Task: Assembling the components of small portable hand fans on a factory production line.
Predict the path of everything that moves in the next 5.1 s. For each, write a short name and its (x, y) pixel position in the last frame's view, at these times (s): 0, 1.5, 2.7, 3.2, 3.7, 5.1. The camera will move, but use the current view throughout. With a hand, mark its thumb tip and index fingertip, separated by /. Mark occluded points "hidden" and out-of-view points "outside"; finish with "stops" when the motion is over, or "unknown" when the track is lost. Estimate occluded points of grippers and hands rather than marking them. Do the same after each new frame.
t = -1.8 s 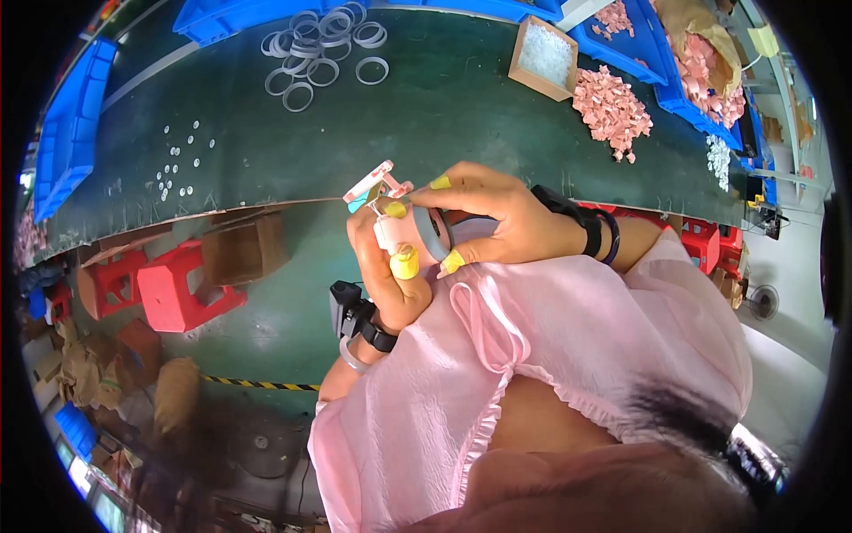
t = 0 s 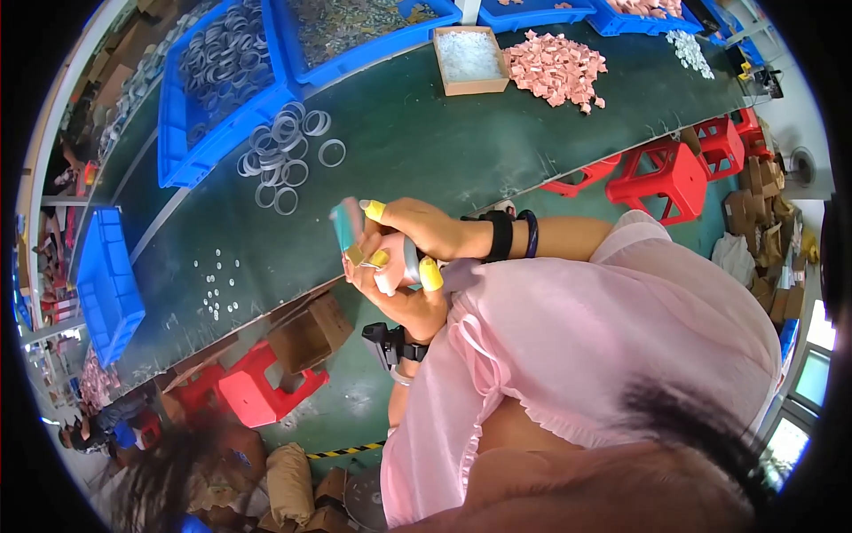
pink hand fan with grey ring and teal battery: (389, 259) (412, 233) hidden hidden (290, 402) (296, 507)
left hand: (431, 256)/(371, 250) (404, 264)/(377, 264) (301, 364)/(306, 354) (281, 391)/(279, 388) (292, 409)/(287, 402) (294, 512)/(281, 496)
right hand: (372, 209)/(374, 252) (398, 197)/(394, 221) (297, 352)/(316, 351) (274, 391)/(285, 381) (282, 401)/(289, 395) (282, 516)/(287, 511)

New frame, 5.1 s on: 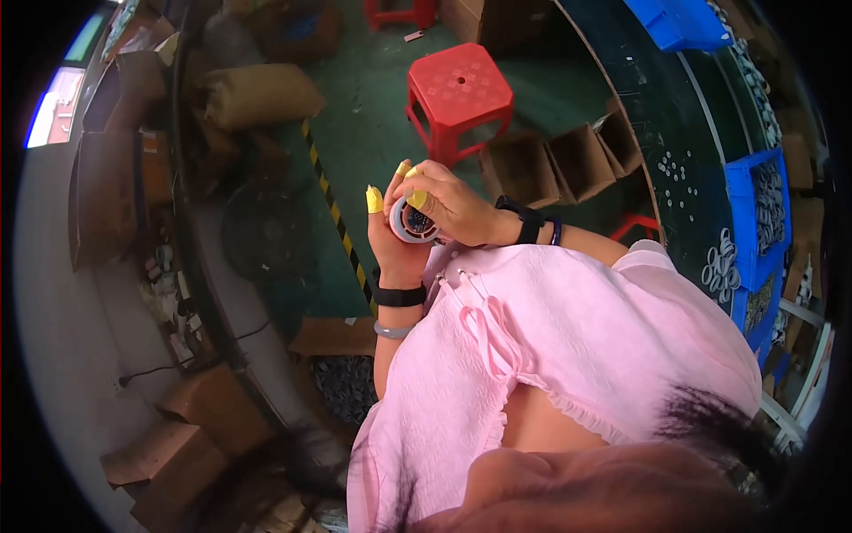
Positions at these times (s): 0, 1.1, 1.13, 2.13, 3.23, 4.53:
pink hand fan with grey ring and teal battery: (414, 220) (430, 159) (418, 156) (302, 70) outside outside
left hand: (369, 194)/(407, 171) (397, 148)/(416, 148) (384, 144)/(405, 143) (297, 57)/(296, 53) outside outside
right hand: (414, 201)/(398, 196) (433, 167)/(429, 134) (422, 159)/(415, 128) (298, 48)/(283, 62) outside outside

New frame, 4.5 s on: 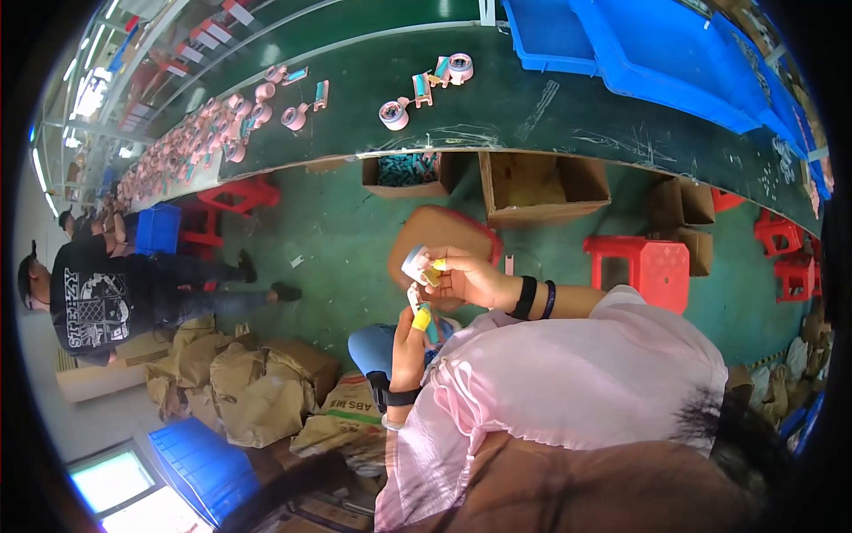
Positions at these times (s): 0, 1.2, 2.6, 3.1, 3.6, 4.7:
pink hand fan with grey ring and teal battery: (418, 273) (232, 276) (220, 160) (196, 154) (182, 154) (178, 152)
left hand: (420, 312)/(431, 307) (219, 273)/(230, 268) (213, 168)/(219, 156) (197, 150)/(205, 149) (183, 160)/(188, 150) (178, 162)/(182, 150)
right hand: (440, 261)/(421, 258) (243, 258)/(245, 245) (228, 172)/(231, 169) (204, 151)/(200, 145) (185, 156)/(180, 151) (180, 156)/(174, 150)

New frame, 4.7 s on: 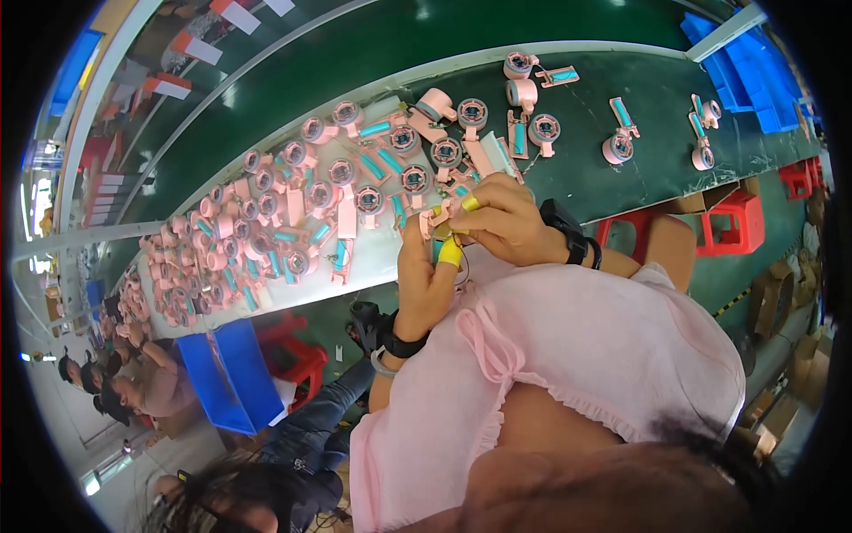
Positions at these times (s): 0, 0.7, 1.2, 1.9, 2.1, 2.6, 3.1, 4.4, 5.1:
pink hand fan with grey ring and teal battery: (438, 224) (311, 274) (317, 272) (323, 255) (315, 255) (253, 272) (194, 282) (218, 266) (209, 270)
left hand: (447, 248)/(439, 215) (311, 285)/(321, 262) (319, 283)/(329, 264) (325, 268)/(331, 250) (316, 267)/(322, 248) (252, 280)/(257, 265) (192, 285)/(190, 268) (201, 268)/(211, 259) (199, 282)/(216, 270)
right hand: (460, 232)/(455, 223) (334, 286)/(317, 278) (337, 285)/(322, 279) (341, 266)/(330, 262) (335, 266)/(321, 260) (263, 282)/(250, 277) (214, 276)/(205, 250) (224, 292)/(220, 236) (205, 261)/(204, 237)

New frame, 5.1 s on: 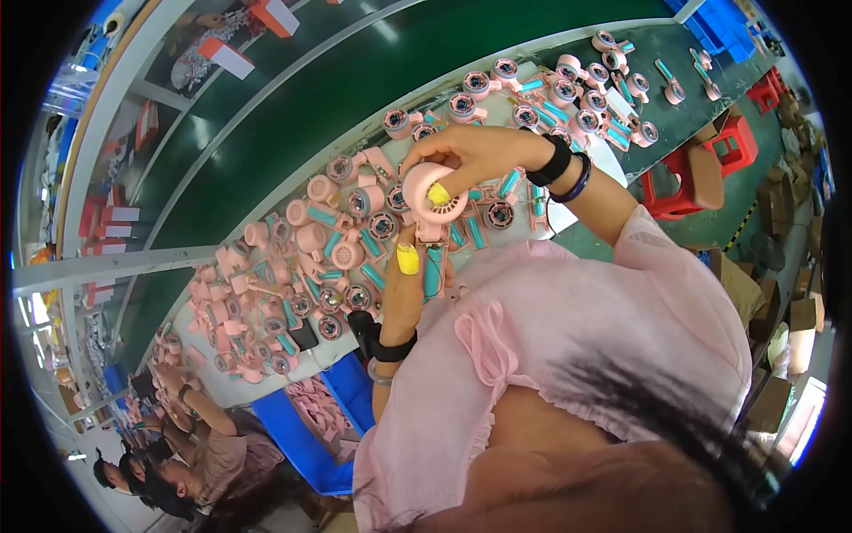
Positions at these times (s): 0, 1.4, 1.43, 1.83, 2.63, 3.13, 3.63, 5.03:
pink hand fan with grey ring and teal battery: (431, 220) (385, 245) (382, 250) (365, 279) (307, 370) (293, 397) (283, 392) (250, 331)
left hand: (417, 241)/(430, 224) (367, 241)/(367, 225) (368, 245)/(367, 229) (366, 272)/(364, 259) (287, 374)/(291, 359) (279, 402)/(283, 387) (270, 399)/(276, 383) (243, 333)/(248, 312)
right hand: (438, 199)/(408, 178) (429, 251)/(406, 238) (430, 256)/(404, 241) (428, 320)/(395, 267) (245, 325)/(245, 314) (213, 280)/(209, 282) (214, 282)/(213, 281) (309, 337)/(277, 312)

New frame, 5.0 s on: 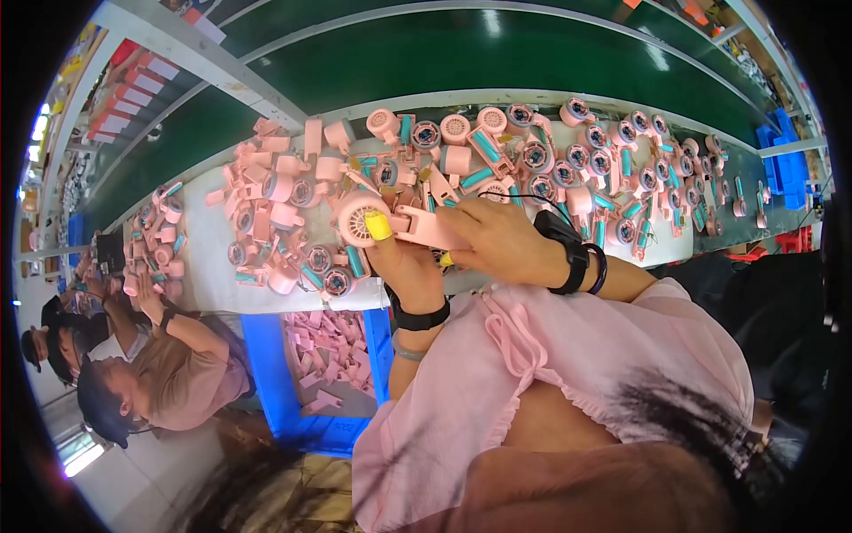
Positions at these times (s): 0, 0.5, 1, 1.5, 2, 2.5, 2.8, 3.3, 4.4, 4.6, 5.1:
pink hand fan with grey ring and teal battery: (377, 221) (388, 219) (396, 222) (405, 227) (389, 235) (392, 251) (404, 243) (422, 228) (455, 239) (464, 241) (454, 242)
pink plastic handle cover: (429, 229) (441, 226) (454, 232) (459, 237) (454, 244) (457, 255) (470, 249) (487, 240) (507, 242) (515, 240) (513, 258)
left hand: (369, 219)/(378, 196) (397, 214)/(392, 190) (416, 220)/(398, 194) (415, 230)/(406, 204) (413, 234)/(397, 206) (393, 257)/(381, 204) (431, 245)/(397, 199) (450, 235)/(417, 187) (472, 234)/(456, 192) (484, 233)/(456, 191) (472, 252)/(451, 206)
right hand: (457, 259)/(441, 212) (473, 256)/(458, 210) (479, 258)/(466, 215) (486, 261)/(472, 223) (484, 255)/(465, 244) (497, 273)/(479, 239) (508, 260)/(488, 242) (506, 245)/(494, 212) (502, 242)/(500, 215) (506, 245)/(511, 223) (520, 225)/(504, 227)

